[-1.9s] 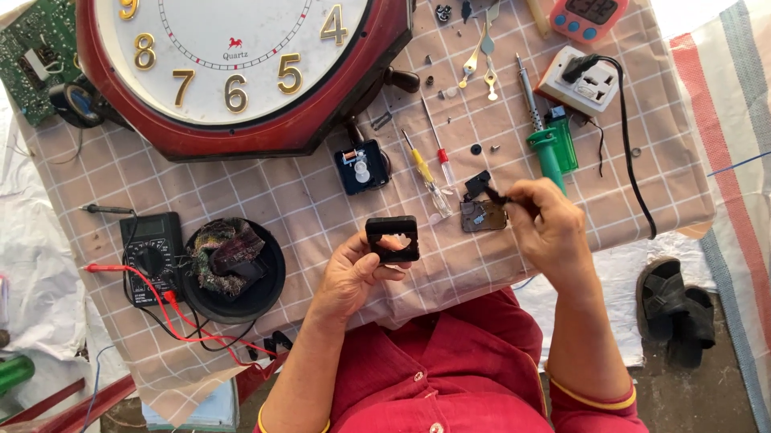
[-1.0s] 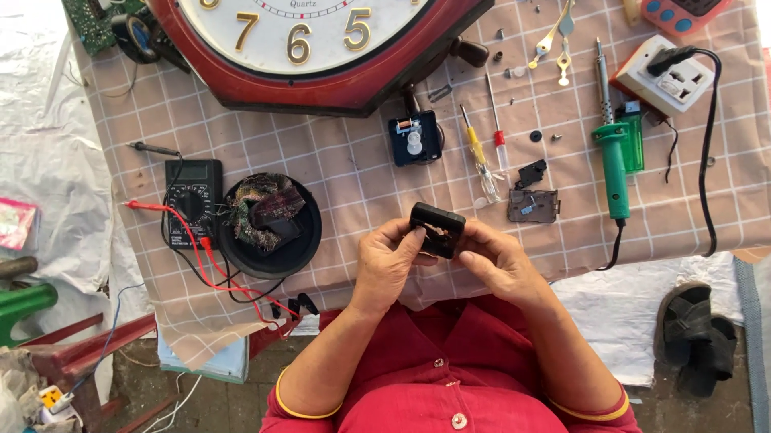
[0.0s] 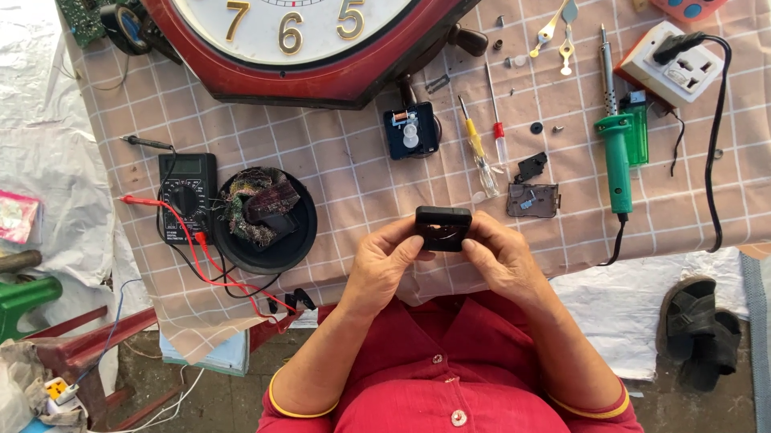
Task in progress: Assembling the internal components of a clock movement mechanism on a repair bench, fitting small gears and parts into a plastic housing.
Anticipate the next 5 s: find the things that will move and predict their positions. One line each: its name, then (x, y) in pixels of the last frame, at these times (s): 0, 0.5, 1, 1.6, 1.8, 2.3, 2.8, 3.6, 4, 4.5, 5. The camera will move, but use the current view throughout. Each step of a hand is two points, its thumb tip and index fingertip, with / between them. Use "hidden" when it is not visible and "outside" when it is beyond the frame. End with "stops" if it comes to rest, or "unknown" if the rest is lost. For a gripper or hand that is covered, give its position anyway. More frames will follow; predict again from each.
black square plastic movement housing with a hole: (442, 229) (443, 230) (453, 249) (443, 250) (442, 244) (447, 247) (451, 252) (452, 260) (436, 253) (451, 260) (453, 263)
left hand: (421, 237)/(428, 214) (425, 242)/(430, 219) (434, 264)/(434, 217) (430, 259)/(425, 225) (434, 257)/(426, 225) (440, 262)/(435, 225) (438, 264)/(434, 231) (438, 266)/(435, 245) (426, 260)/(420, 249) (448, 273)/(443, 254) (447, 263)/(451, 251)
right hand: (464, 235)/(450, 230) (463, 236)/(449, 232) (465, 250)/(458, 245) (486, 242)/(482, 222) (449, 271)/(467, 233) (444, 258)/(457, 229) (453, 263)/(461, 227) (452, 263)/(450, 236) (443, 289)/(469, 220) (450, 271)/(450, 245) (455, 272)/(456, 239)

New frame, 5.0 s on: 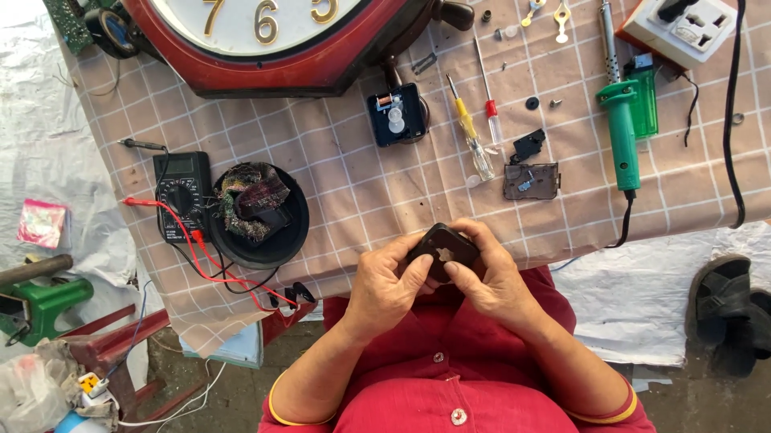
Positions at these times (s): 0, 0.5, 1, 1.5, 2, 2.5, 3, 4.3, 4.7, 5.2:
black square plastic movement housing with a hole: (443, 253) (440, 254) (439, 242) (419, 228) (418, 225) (427, 227) (428, 222) (450, 237) (456, 235) (449, 248)
left hand: (435, 253)/(440, 240) (431, 248)/(440, 241) (418, 250)/(430, 232) (402, 236)/(408, 223) (400, 235)/(406, 219) (415, 243)/(415, 228) (412, 238)/(417, 220) (421, 257)/(434, 241) (414, 250)/(425, 230) (423, 247)/(433, 229)
right hand: (447, 262)/(447, 228) (440, 262)/(441, 226) (446, 251)/(439, 218) (485, 241)/(481, 203) (461, 258)/(458, 231) (433, 252)/(428, 225) (436, 243)/(428, 219) (478, 248)/(458, 258) (473, 235)/(452, 237) (460, 245)/(447, 222)

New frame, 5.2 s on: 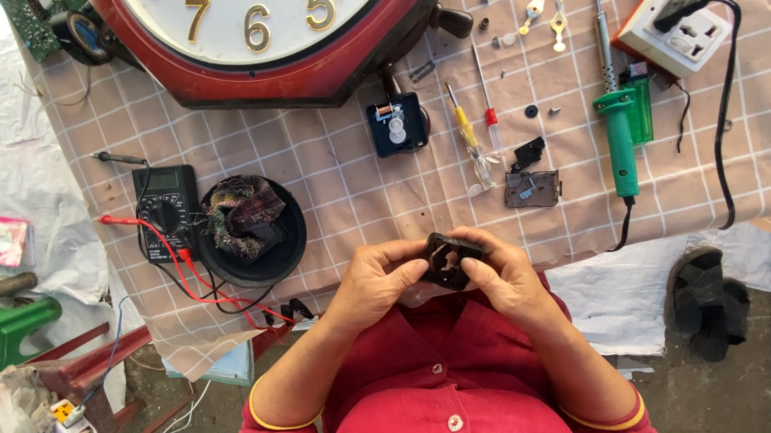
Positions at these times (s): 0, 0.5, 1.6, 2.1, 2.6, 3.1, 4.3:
black square plastic movement housing with a hole: (452, 261) (447, 259) (442, 266) (420, 219) (440, 249) (448, 267) (429, 253)
left hand: (425, 261)/(434, 241) (424, 253)/(437, 237) (427, 258)/(431, 242) (405, 221)/(403, 205) (428, 244)/(432, 223) (417, 260)/(440, 234) (423, 244)/(444, 244)
right hand: (463, 258)/(449, 235) (458, 261)/(445, 233) (520, 302)/(509, 287) (600, 312)/(577, 299) (460, 243)/(441, 225) (451, 235)/(448, 244) (451, 257)/(447, 247)

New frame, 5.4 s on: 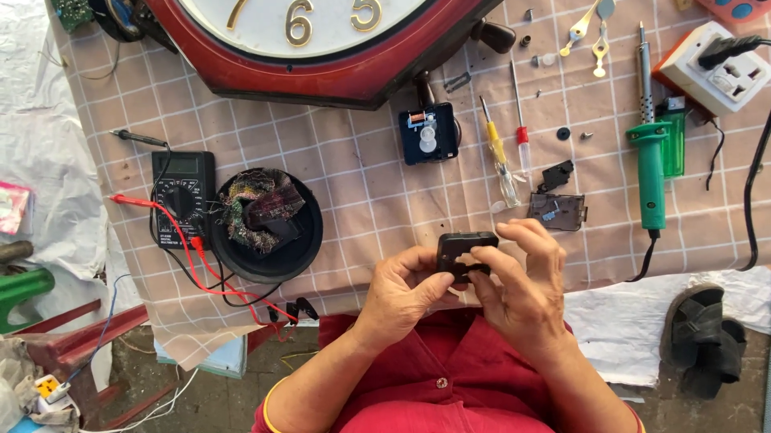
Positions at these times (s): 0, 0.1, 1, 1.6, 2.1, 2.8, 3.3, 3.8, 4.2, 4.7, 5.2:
black square plastic movement housing with a hole: (466, 254) (468, 257) (459, 257) (460, 261) (466, 264) (466, 260) (458, 256) (454, 252) (447, 244) (435, 243) (434, 245)
left hand: (451, 277)/(454, 261) (455, 277)/(455, 261) (450, 280)/(453, 262) (445, 277)/(452, 264) (441, 281)/(444, 250) (445, 282)/(446, 253) (446, 285)/(447, 253) (424, 261)/(429, 240) (419, 255)/(423, 232) (410, 257)/(412, 234) (406, 258)/(409, 235)
right hand: (473, 268)/(475, 252) (470, 270)/(474, 260) (454, 272)/(461, 262) (463, 281)/(462, 262) (469, 284)/(466, 267) (473, 278)/(467, 265) (462, 266)/(466, 259) (505, 262)/(511, 236) (499, 289)/(501, 282) (490, 314)/(495, 302) (452, 299)/(447, 291)

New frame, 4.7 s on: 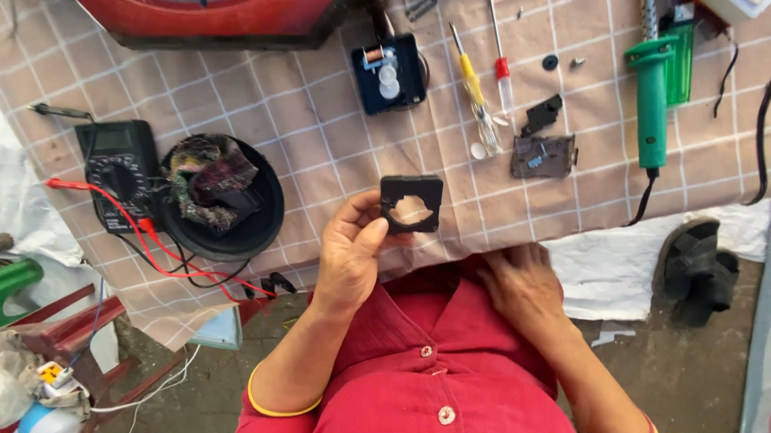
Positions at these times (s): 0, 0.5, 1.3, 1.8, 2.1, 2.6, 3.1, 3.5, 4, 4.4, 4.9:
black square plastic movement housing with a hole: (411, 204) (410, 206) (422, 225) (427, 233) (427, 230) (428, 226) (428, 233) (427, 230) (399, 210) (395, 213) (403, 216)
flat black plastic fragment: hidden hidden (445, 245) (439, 248) (435, 249) (429, 252) (426, 259) (446, 254) (433, 245) (410, 229) (422, 236)
left hand: (383, 223)/(384, 196) (379, 223)/(382, 197) (390, 244)/(395, 214) (400, 242)/(410, 218) (398, 242)/(406, 217) (404, 244)/(408, 215) (403, 245)/(414, 221) (402, 242)/(409, 211) (424, 256)/(419, 236) (399, 235)/(409, 243) (407, 243)/(414, 244)
right hand: (479, 271)/(483, 259) (436, 261)/(430, 253) (457, 251)/(442, 241) (441, 239)/(424, 233) (431, 256)/(427, 235) (437, 245)/(435, 252) (433, 257)/(437, 261) (455, 256)/(456, 249) (441, 246)/(437, 241) (418, 258)/(435, 242) (446, 241)/(440, 253)

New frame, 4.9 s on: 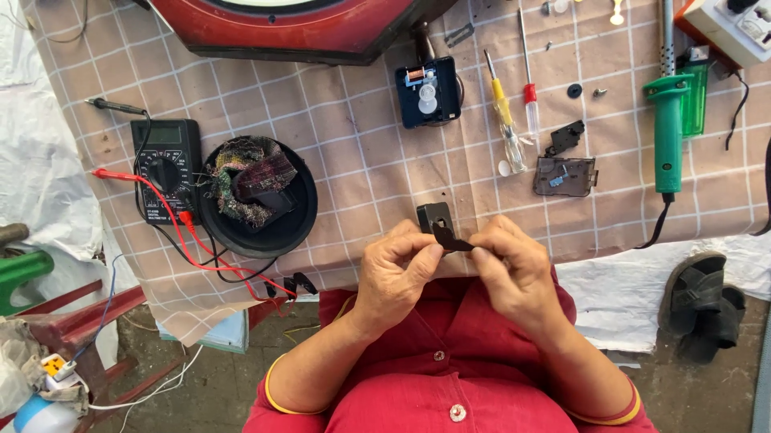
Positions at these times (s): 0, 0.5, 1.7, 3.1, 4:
black square plastic movement housing with a hole: (435, 220) (436, 213) (420, 205) (469, 221) (477, 228)
flat black plastic fragment: (452, 241) (466, 236) (479, 213) hidden (499, 250)
left hand: (437, 246)/(443, 247) (435, 243)/(411, 193) (411, 233)/(412, 211) (473, 252)/(465, 240) (471, 258)/(474, 234)
right hand: (476, 246)/(467, 257) (495, 237)/(489, 254) (484, 223)/(480, 212) (487, 234)/(479, 233) (522, 248)/(516, 244)

